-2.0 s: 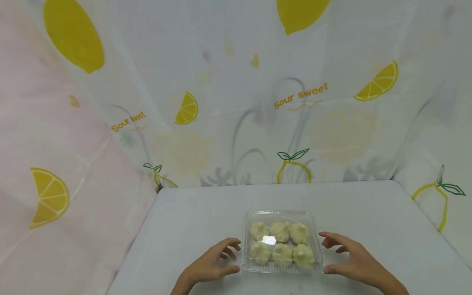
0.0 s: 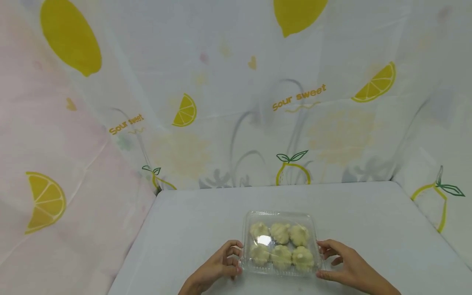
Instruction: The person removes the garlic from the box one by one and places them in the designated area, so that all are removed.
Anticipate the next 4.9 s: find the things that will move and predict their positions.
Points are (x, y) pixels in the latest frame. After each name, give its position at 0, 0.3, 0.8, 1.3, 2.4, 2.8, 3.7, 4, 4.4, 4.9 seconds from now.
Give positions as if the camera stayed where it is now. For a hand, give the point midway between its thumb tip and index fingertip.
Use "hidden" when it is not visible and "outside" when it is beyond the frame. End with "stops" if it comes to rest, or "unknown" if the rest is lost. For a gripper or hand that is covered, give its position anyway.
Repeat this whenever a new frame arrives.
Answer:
clear plastic box with hinged lid: (281, 243) (281, 243) (281, 243) (281, 242) (283, 243) (283, 240) (281, 231) (280, 228) stops
left hand: (238, 260) (239, 259) (240, 263) (241, 264) (240, 244) (238, 226) (240, 201) stops

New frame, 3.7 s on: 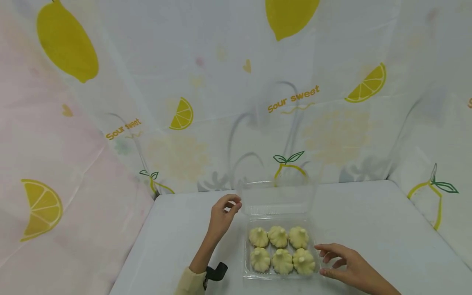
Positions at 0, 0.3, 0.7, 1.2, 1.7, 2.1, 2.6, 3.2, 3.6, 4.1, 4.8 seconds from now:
left hand: (237, 203) (238, 203) (238, 202) (238, 203) (238, 203) (238, 204) (239, 206) (239, 209) (239, 210) (238, 213) (237, 219)

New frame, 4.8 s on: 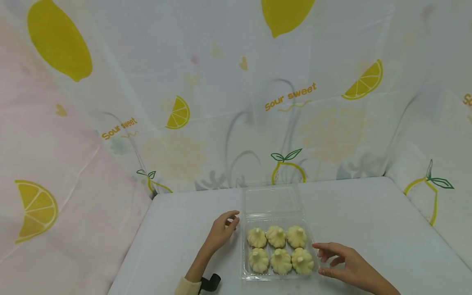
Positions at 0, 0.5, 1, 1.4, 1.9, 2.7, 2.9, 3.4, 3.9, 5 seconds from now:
white garlic bulb: (259, 261) (259, 261) (259, 261) (259, 261) (259, 261) (259, 261) (259, 261) (260, 262) (258, 255) (242, 238)
left hand: (235, 217) (236, 224) (238, 233) (240, 241) (246, 251) (252, 256) (253, 257) (253, 256) (248, 249) (229, 233)

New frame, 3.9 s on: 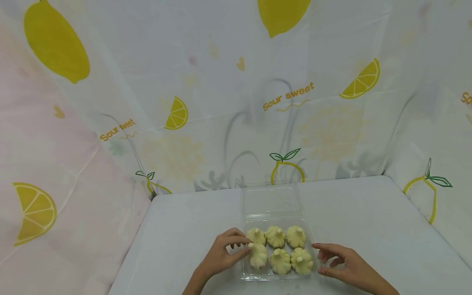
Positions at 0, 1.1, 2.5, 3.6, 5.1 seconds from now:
white garlic bulb: (257, 255) (240, 239) (228, 234) stops
left hand: (247, 249) (228, 233) (219, 229) (221, 230) (247, 244)

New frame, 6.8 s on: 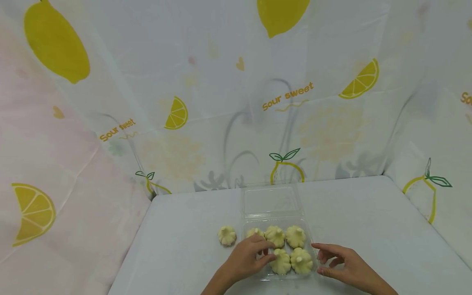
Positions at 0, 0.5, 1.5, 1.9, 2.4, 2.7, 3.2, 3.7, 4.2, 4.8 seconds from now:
white garlic bulb: (280, 261) (281, 261) (270, 253) (258, 245) (244, 237) (234, 230) (221, 226) (212, 226) (209, 230) (208, 233)
left hand: (273, 257) (275, 259) (262, 250) (249, 243) (232, 234) (223, 229) (209, 224) (201, 224) (198, 227) (199, 229)

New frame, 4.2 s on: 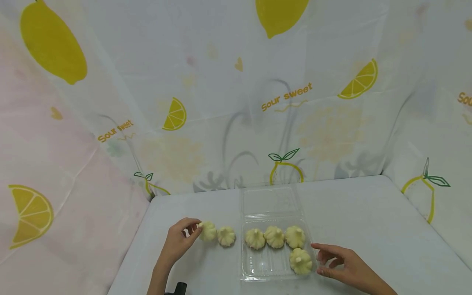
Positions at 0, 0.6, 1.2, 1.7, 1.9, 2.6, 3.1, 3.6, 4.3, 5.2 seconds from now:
left hand: (198, 228) (198, 230) (199, 229) (209, 229) (214, 229) (237, 235) (253, 242) (269, 250) (289, 259) (298, 265)

